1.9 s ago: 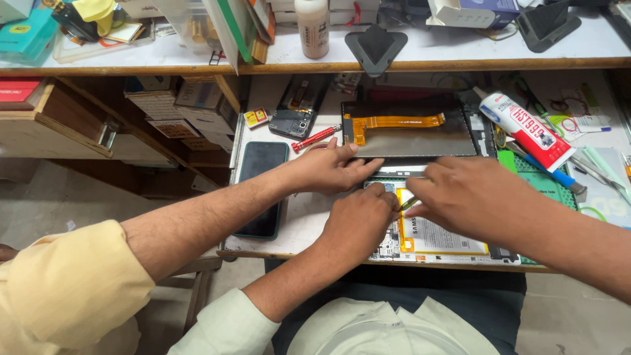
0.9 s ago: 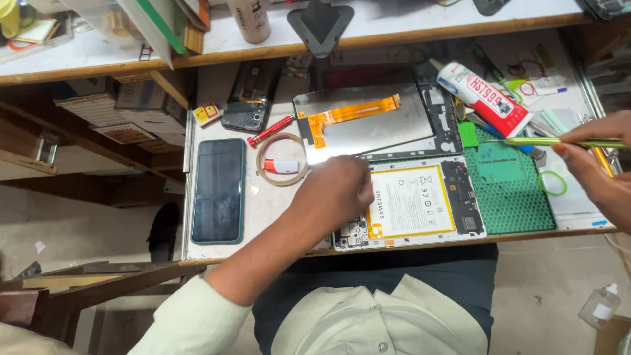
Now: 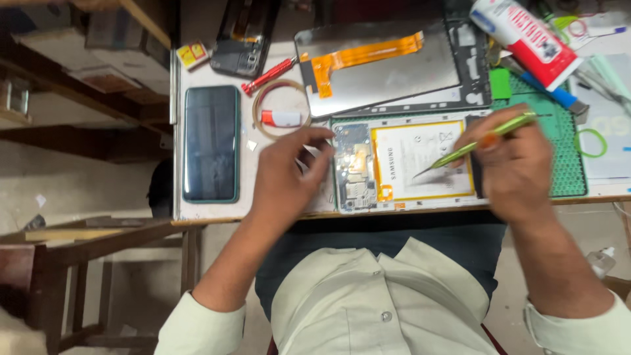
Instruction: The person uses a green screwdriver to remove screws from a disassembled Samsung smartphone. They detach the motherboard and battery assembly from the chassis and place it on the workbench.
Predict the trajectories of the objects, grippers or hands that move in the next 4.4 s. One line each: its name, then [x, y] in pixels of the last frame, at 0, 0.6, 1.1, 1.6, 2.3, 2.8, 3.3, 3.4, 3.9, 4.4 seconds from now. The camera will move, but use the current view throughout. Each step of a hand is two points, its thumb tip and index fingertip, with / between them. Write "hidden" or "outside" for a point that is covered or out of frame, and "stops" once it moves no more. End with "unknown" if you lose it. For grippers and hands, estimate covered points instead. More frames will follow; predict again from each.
green precision screwdriver: [477, 145] [419, 149] [417, 152] [397, 161] hidden hidden hidden hidden hidden [401, 143]
left hand: [338, 142]/[338, 124] [305, 155]/[313, 136] [320, 159]/[321, 141] [333, 162]/[334, 153] [341, 163]/[340, 148] [371, 191]/[369, 177] [376, 177]/[366, 174] [375, 177]/[365, 173] [374, 177]/[364, 173] [372, 171]/[364, 171]
right hand: [482, 135]/[478, 138] [416, 146]/[422, 143] [414, 148]/[419, 146] [387, 178]/[385, 150] [395, 194]/[379, 181] [404, 177]/[418, 162] [410, 164]/[422, 149] [409, 165]/[397, 155] [402, 160]/[407, 148] [407, 147]/[409, 134]

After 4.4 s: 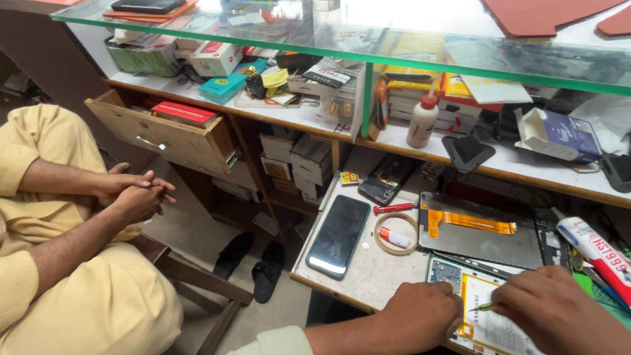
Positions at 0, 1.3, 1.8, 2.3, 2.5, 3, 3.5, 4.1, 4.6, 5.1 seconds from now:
green precision screwdriver: [488, 307] outside outside [506, 344] [505, 344] [493, 354] [484, 354] [474, 354] stops
left hand: [455, 319]/[445, 316] [498, 277]/[510, 267] [432, 295]/[438, 275] [420, 319]/[422, 306] [420, 322]/[422, 308] [424, 321]/[426, 307] [429, 319]/[430, 306] [449, 352]/[452, 341] [451, 353]/[446, 349] [444, 351]/[444, 346]
right hand: [493, 314]/[497, 302] outside [561, 354]/outside [511, 338]/[506, 340] [509, 340]/[505, 342] outside/[487, 335] outside outside outside outside/[503, 351]

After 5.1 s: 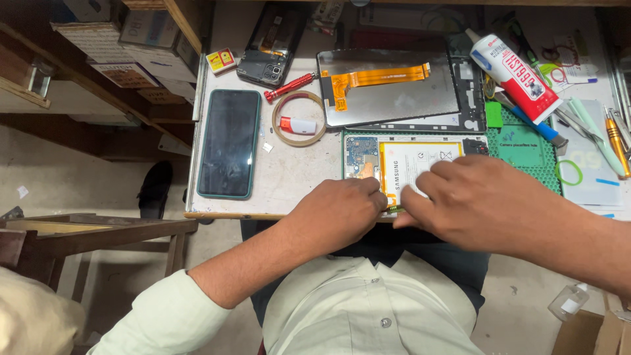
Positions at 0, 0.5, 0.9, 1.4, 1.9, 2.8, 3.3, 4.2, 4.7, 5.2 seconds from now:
green precision screwdriver: [394, 208] [474, 182] [563, 172] [586, 168] [447, 179] [399, 172] [401, 171] hidden hidden [360, 168]
left hand: [369, 213]/[369, 208] [366, 211]/[364, 207] [389, 191]/[382, 185] [417, 133]/[429, 117] [354, 211]/[351, 161] [357, 230]/[349, 179] [359, 229]/[352, 177] [355, 193]/[348, 186] [356, 185]/[351, 177] [355, 182]/[348, 175]
right hand: [406, 222]/[420, 197] [485, 201]/[491, 182] [564, 173]/[568, 164] [583, 173]/[600, 169] [448, 176]/[446, 174] [398, 168]/[401, 165] [400, 170]/[404, 165] [374, 182]/[365, 173] [378, 169]/[373, 161] [364, 169]/[364, 153]

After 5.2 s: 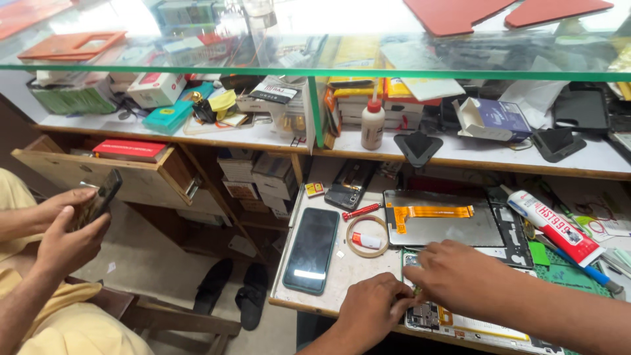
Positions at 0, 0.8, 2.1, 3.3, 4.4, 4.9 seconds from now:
green precision screwdriver: [419, 292] [417, 298] [547, 308] [581, 304] [471, 317] [455, 323]
left hand: [414, 305]/[407, 297] [413, 301]/[404, 299] [405, 294]/[397, 293] [444, 261]/[449, 245] [403, 319]/[402, 307] [406, 317]/[406, 304]
right hand: [423, 293]/[422, 278] [419, 306]/[425, 283] [542, 314]/[543, 298] [576, 303]/[575, 302] [458, 318]/[463, 313] [451, 339]/[446, 311]

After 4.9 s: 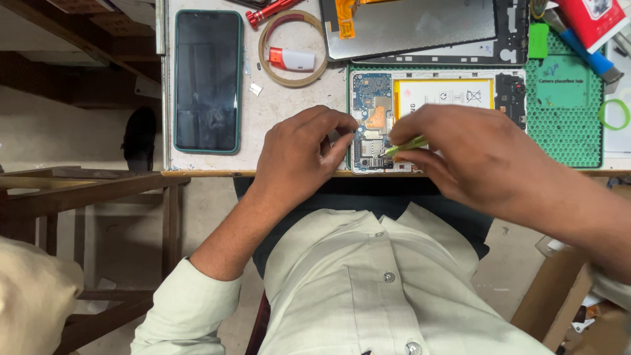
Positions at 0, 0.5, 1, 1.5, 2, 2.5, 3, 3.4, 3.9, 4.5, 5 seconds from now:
green precision screwdriver: [409, 145] [396, 149] [401, 146] hidden hidden hidden [451, 98] [528, 85] [563, 98] [530, 106] [436, 132]
left hand: [349, 142]/[348, 127] [356, 138]/[354, 125] [368, 148]/[365, 131] [375, 160]/[370, 150] [374, 146]/[370, 143] [375, 141]/[366, 137] [367, 136]/[357, 133] [372, 115]/[368, 112] [419, 53]/[431, 36] [386, 87]/[393, 64] [343, 149]/[344, 131]
right hand: [401, 163]/[399, 133] [436, 167]/[448, 150] [438, 154]/[417, 130] [415, 160]/[401, 140] [404, 148]/[392, 134] [414, 136]/[401, 127] [471, 109]/[467, 94] [516, 83]/[518, 65] [559, 101]/[571, 88] [539, 102]/[537, 104] [438, 127]/[440, 121]

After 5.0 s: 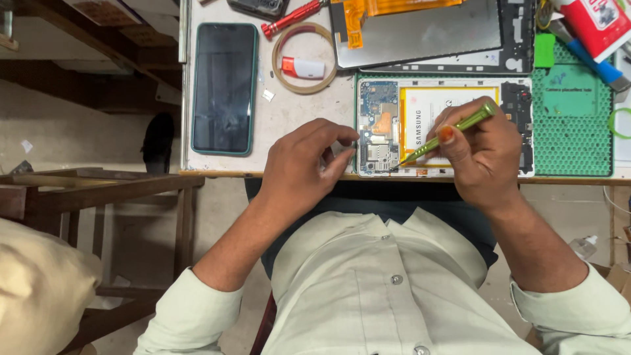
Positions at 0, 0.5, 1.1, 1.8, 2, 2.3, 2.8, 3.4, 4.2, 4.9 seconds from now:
green precision screwdriver: [443, 138] [434, 143] [440, 148] [431, 163] [432, 146] [424, 167] [424, 153] hidden hidden hidden
left hand: [351, 154]/[353, 137] [349, 159]/[351, 144] [348, 156]/[349, 140] [350, 157]/[351, 141] [352, 157]/[353, 140] [355, 159]/[355, 141] [372, 187]/[376, 152] [376, 187]/[378, 152] [379, 164]/[381, 138] [382, 143]/[390, 117]
right hand: [444, 133]/[447, 128] [434, 140]/[434, 135] [438, 147]/[437, 139] [407, 169]/[424, 156] [408, 155]/[421, 140] [406, 176]/[415, 150] [420, 184]/[428, 166] [419, 183]/[400, 159] [359, 171]/[362, 149] [352, 124]/[347, 102]

